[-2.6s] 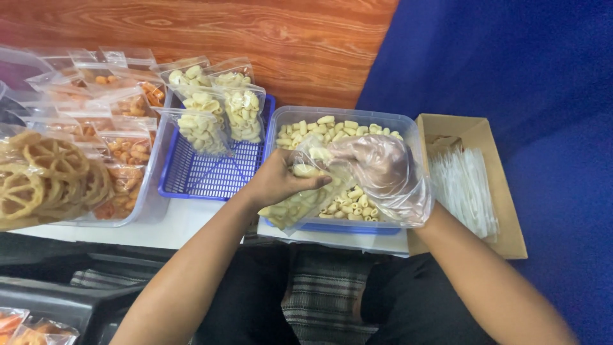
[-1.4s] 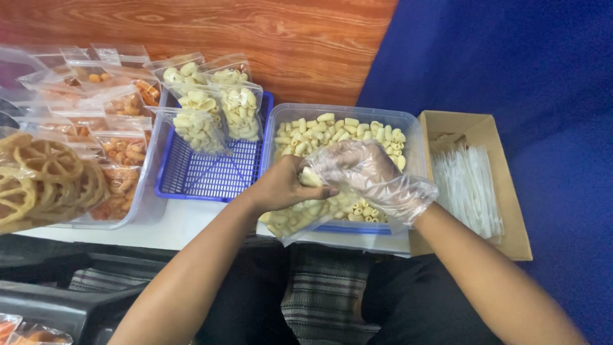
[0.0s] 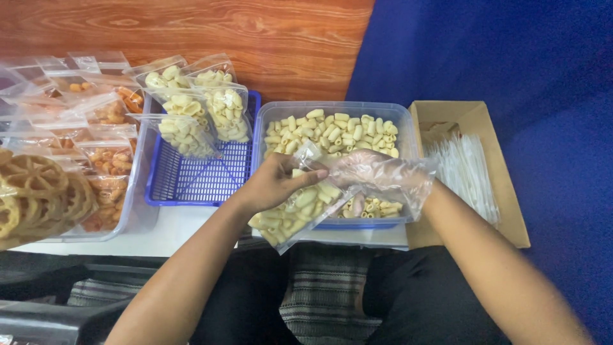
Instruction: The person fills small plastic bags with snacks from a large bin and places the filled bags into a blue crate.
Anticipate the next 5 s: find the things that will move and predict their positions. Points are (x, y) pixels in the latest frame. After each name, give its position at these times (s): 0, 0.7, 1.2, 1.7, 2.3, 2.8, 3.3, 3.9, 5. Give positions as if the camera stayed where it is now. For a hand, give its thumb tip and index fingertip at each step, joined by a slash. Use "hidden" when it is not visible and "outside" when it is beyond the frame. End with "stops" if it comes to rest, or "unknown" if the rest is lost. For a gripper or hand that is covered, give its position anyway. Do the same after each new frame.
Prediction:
clear zip bag of pale tube snacks: (295, 204) (295, 202) (294, 195) (298, 196) (292, 203) (314, 198) stops
left hand: (318, 182)/(321, 177) (314, 168)/(317, 173) (307, 157)/(308, 165) (307, 155)/(309, 160) (303, 151)/(306, 159) (301, 161)/(304, 155) (302, 159)/(301, 155) (305, 167)/(306, 157) (306, 163)/(305, 160)
right hand: (332, 171)/(320, 167) (322, 174)/(309, 155) (313, 166)/(307, 148) (325, 161)/(317, 152) (320, 166)/(313, 157) (328, 166)/(323, 165) (327, 165)/(322, 164) (325, 163)/(319, 161) (324, 162)/(318, 160)

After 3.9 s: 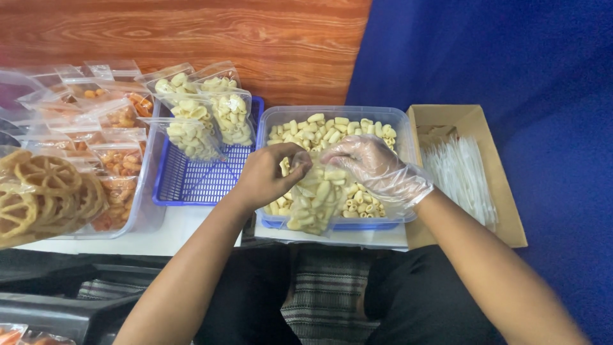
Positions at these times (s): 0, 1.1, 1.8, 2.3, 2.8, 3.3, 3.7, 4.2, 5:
left hand: (306, 166)/(307, 157) (307, 162)/(306, 159) (304, 161)/(305, 162) (302, 157)/(302, 154) (304, 158)/(304, 154) (307, 160)/(306, 158) (311, 164)/(305, 166) (318, 169)/(310, 171) (316, 168)/(314, 166)

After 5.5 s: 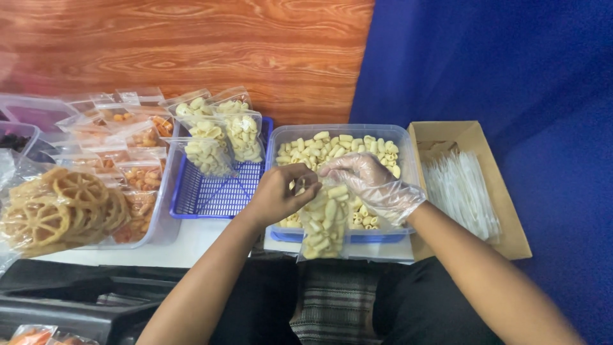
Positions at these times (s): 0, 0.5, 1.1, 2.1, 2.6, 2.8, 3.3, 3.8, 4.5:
clear zip bag of pale tube snacks: (325, 217) (325, 222) (332, 217) (329, 212) (333, 221) (330, 218) (341, 185) (337, 178) (327, 187)
left hand: (318, 187)/(316, 183) (322, 193)/(320, 187) (334, 191)/(331, 190) (332, 182)/(328, 180) (337, 187)/(333, 185) (338, 183)/(335, 182) (345, 144)/(343, 142) (347, 142)/(343, 141) (330, 152)/(328, 154)
right hand: (322, 175)/(317, 173) (320, 177)/(316, 176) (329, 173)/(327, 159) (333, 181)/(337, 176) (335, 181)/(332, 171) (339, 180)/(335, 168) (353, 134)/(349, 130) (353, 128)/(352, 130) (332, 146)/(329, 143)

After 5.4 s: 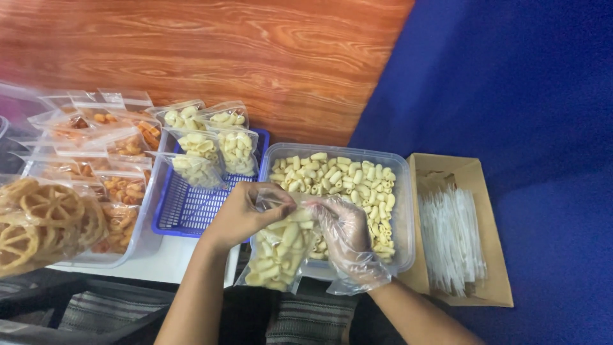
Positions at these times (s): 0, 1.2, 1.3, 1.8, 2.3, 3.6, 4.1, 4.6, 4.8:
clear zip bag of pale tube snacks: (282, 244) (285, 237) (285, 237) (288, 239) (290, 244) (296, 245) (306, 244) (297, 256) (296, 258)
left hand: (294, 210)/(297, 204) (309, 207)/(306, 203) (308, 207)/(306, 203) (307, 209)/(308, 202) (305, 207)/(304, 203) (312, 213)/(312, 207) (313, 212)/(311, 207) (315, 217)/(312, 217) (314, 221)/(312, 223)
right hand: (304, 208)/(298, 207) (311, 199)/(305, 201) (312, 199)/(306, 201) (315, 202)/(308, 203) (316, 200)/(307, 201) (315, 205)/(316, 203) (327, 200)/(327, 199) (315, 216)/(317, 209) (317, 215)/(319, 212)

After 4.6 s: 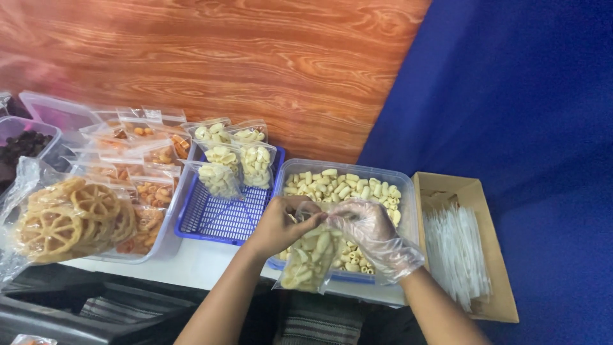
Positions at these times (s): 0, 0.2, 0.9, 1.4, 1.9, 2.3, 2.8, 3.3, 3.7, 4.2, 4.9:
clear zip bag of pale tube snacks: (309, 254) (309, 257) (310, 271) (300, 267) (302, 255) (315, 248) (313, 256) (310, 251) (307, 255) (304, 251) (301, 235)
left hand: (327, 218)/(324, 218) (327, 222)/(324, 223) (330, 222)/(330, 223) (324, 224)/(322, 223) (320, 210)/(317, 212) (330, 222)/(328, 217) (329, 224)/(329, 225) (330, 221)/(331, 221) (325, 217)/(325, 224) (318, 205)/(318, 221) (300, 192)/(309, 203)
right hand: (327, 220)/(329, 214) (329, 220)/(330, 217) (325, 224)/(326, 223) (319, 224)/(318, 218) (327, 218)/(332, 222) (336, 211)/(338, 216) (326, 217)/(335, 218) (326, 220)/(328, 219) (324, 218)/(322, 216) (326, 219)/(325, 217) (317, 207)/(307, 209)

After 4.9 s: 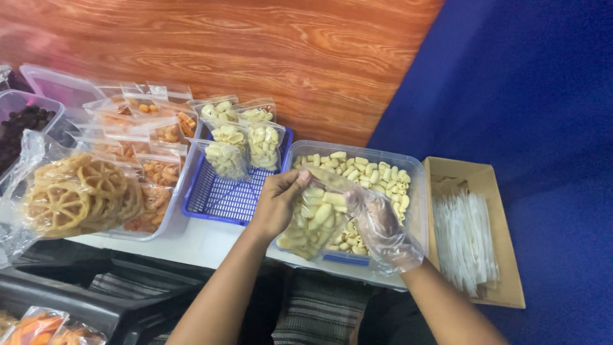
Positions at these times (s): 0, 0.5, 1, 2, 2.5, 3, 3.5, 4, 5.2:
clear zip bag of pale tube snacks: (312, 217) (320, 215) (342, 206) (326, 198) (313, 174) (275, 163) (259, 165) (258, 158) (256, 159)
left hand: (311, 174)/(319, 185) (319, 176)/(320, 181) (348, 214)/(337, 197) (327, 197)/(324, 193) (304, 196)/(294, 160) (273, 173)/(256, 151) (255, 167)/(246, 157) (241, 159)/(243, 157) (237, 158)/(238, 157)
right hand: (330, 188)/(320, 191) (339, 186)/(323, 182) (368, 165)/(359, 178) (355, 179)/(352, 177) (344, 174)/(335, 173) (307, 160)/(299, 147) (269, 179)/(284, 143) (259, 181)/(288, 140) (255, 186)/(281, 150)

